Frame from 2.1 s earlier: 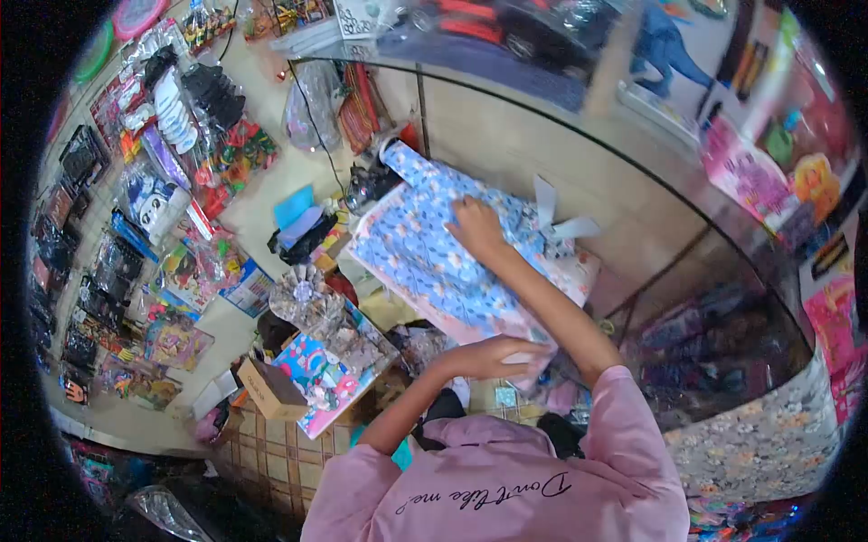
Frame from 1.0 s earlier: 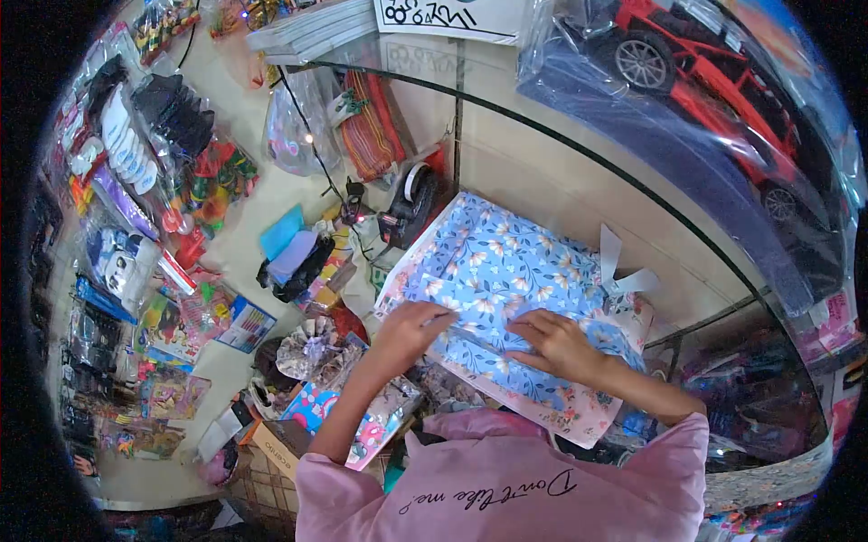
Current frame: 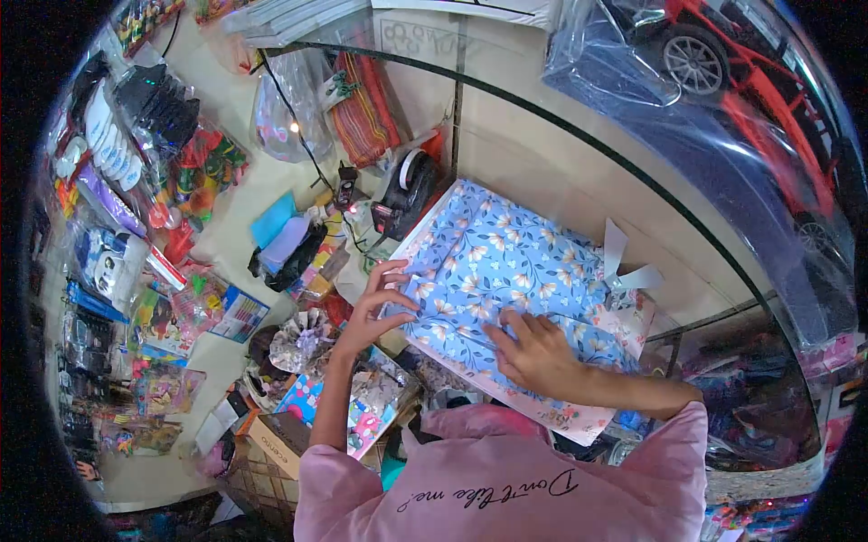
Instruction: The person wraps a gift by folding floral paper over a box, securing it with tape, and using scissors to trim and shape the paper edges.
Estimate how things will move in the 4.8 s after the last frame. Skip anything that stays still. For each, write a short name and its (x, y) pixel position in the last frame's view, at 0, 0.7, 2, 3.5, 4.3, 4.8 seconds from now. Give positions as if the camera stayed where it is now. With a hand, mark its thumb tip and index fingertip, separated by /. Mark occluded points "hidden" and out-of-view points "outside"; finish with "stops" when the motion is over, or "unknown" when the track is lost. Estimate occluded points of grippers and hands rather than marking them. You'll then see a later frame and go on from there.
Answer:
blue floral wrapping paper strip: (522, 339) (514, 316) (527, 307) (532, 303) (535, 303) (540, 305)
left hand: (413, 324)/(413, 311) (418, 298)/(410, 304) (416, 287)/(398, 269) (500, 336)/(505, 298) (488, 301)/(494, 273) (492, 303)/(491, 277)
right hand: (501, 354)/(491, 323) (482, 314)/(491, 311) (518, 317)/(535, 316) (530, 315)/(551, 313) (532, 310)/(546, 305) (530, 323)/(533, 300)

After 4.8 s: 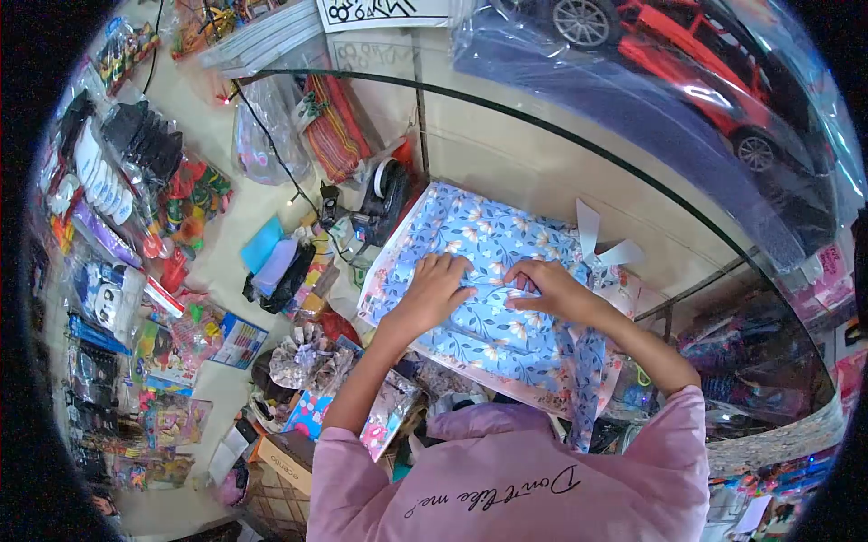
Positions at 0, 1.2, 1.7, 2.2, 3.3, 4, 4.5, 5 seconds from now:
blue floral wrapping paper strip: (518, 289) (513, 306) (522, 306) (548, 307) (571, 328) (570, 318) (553, 308) (541, 304)
left hand: (471, 292)/(467, 267) (426, 311)/(450, 287) (449, 311)/(448, 286) (509, 328)/(510, 289) (492, 310)/(490, 295) (492, 307)/(492, 282) (491, 303)/(487, 280) (467, 311)/(460, 282)
right hand: (510, 306)/(510, 285) (544, 333)/(518, 308) (541, 334)/(519, 308) (591, 308)/(576, 274) (627, 344)/(616, 340) (609, 342)/(609, 289) (568, 319)/(564, 303) (563, 323)/(542, 307)

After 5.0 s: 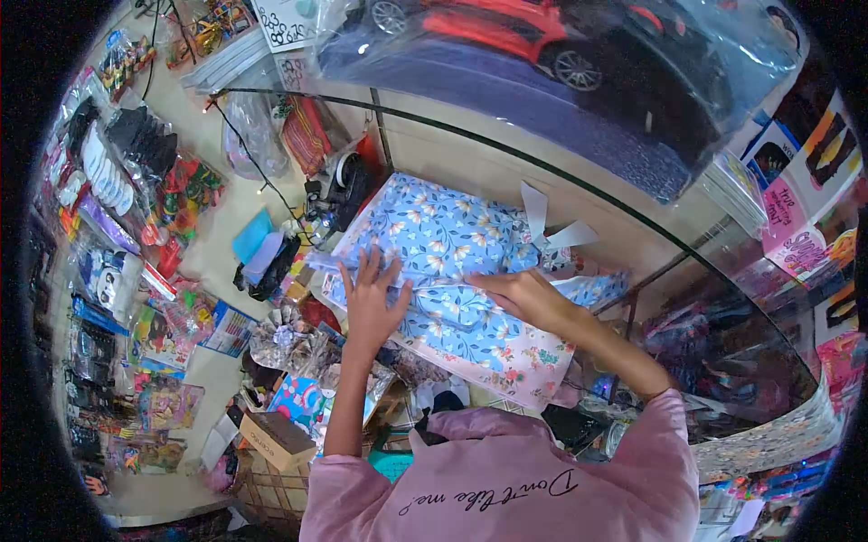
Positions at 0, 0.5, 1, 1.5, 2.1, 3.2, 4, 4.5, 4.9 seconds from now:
blue floral wrapping paper strip: (472, 278) (452, 270) (461, 279) (457, 281) (450, 284) (440, 280) stops
left hand: (403, 284)/(397, 258) (412, 289)/(422, 257) (433, 312)/(433, 267) (433, 320)/(435, 273) (428, 327)/(434, 280) (404, 303)/(405, 266) (443, 315)/(439, 271) (402, 291)/(410, 261) (382, 279)/(387, 250)
right hand: (491, 297)/(470, 280) (486, 293)/(484, 278) (508, 291)/(510, 283) (491, 303)/(458, 272) (492, 312)/(460, 282) (424, 315)/(435, 267) stops

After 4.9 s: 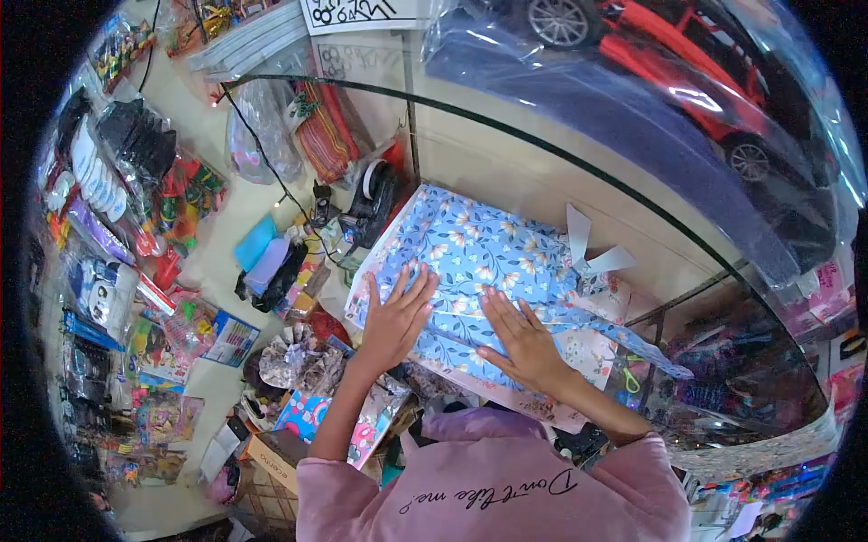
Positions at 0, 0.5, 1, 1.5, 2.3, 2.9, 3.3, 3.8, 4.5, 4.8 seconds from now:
blue floral wrapping paper strip: (499, 309) (503, 307) (502, 308) (502, 302) (485, 311) (483, 313) (487, 314) (487, 313) (470, 315) (462, 306)
left hand: (427, 309)/(431, 277) (351, 304)/(329, 277) (466, 339)/(449, 293) (429, 321)/(426, 291) (470, 332)/(468, 292) (474, 344)/(482, 303) (471, 355)/(481, 308) (469, 358)/(477, 310) (454, 349)/(449, 306) (447, 343)/(441, 302)
right hand: (479, 352)/(487, 299) (475, 350)/(489, 295) (475, 328)/(458, 289) (539, 323)/(519, 304) (507, 319)/(511, 309) (539, 326)/(510, 310) (541, 338)/(511, 313) (541, 345)/(515, 316) (499, 331)/(467, 308) (529, 305)/(509, 296)

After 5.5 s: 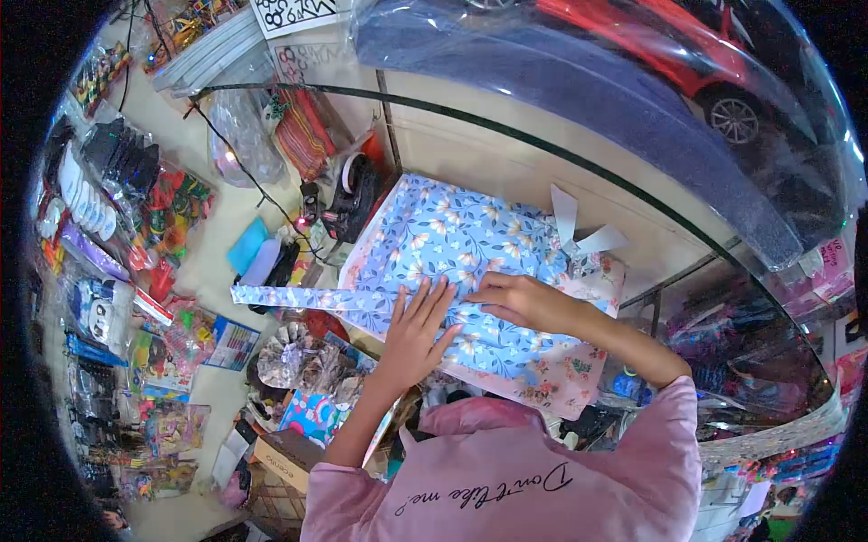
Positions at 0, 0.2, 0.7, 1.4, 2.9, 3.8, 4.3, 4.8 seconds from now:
left hand: (457, 331)/(450, 289) (457, 334)/(454, 291) (453, 315)/(456, 279) (447, 323)/(462, 293) (448, 336)/(458, 309) (428, 296)/(425, 281) (439, 309)/(456, 286) (433, 308)/(451, 284)
right hand: (488, 314)/(470, 301) (501, 310)/(483, 298) (519, 307)/(489, 291) (524, 330)/(487, 309) (455, 348)/(463, 301) (489, 313)/(478, 298) (478, 314)/(477, 302) (469, 306)/(473, 292)

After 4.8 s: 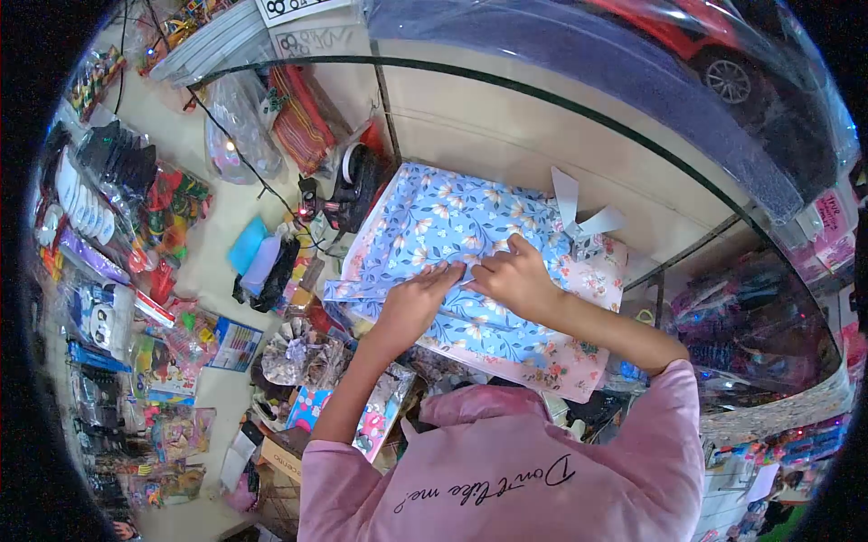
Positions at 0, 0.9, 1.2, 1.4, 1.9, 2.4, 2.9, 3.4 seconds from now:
blue floral wrapping paper strip: (458, 275) (462, 295) (463, 296) (464, 295) (462, 294) (463, 297) (453, 296) (453, 285)
left hand: (439, 292)/(457, 267) (452, 312)/(469, 284) (452, 314)/(469, 285) (454, 317)/(469, 287) (458, 325)/(464, 287) (452, 314)/(460, 282) (411, 307)/(420, 281) (458, 311)/(447, 273)
right hand: (476, 288)/(479, 274) (527, 310)/(503, 293) (534, 315)/(505, 294) (536, 318)/(506, 295) (474, 342)/(463, 295) (501, 332)/(498, 294) (517, 327)/(509, 294) (464, 318)/(461, 282)

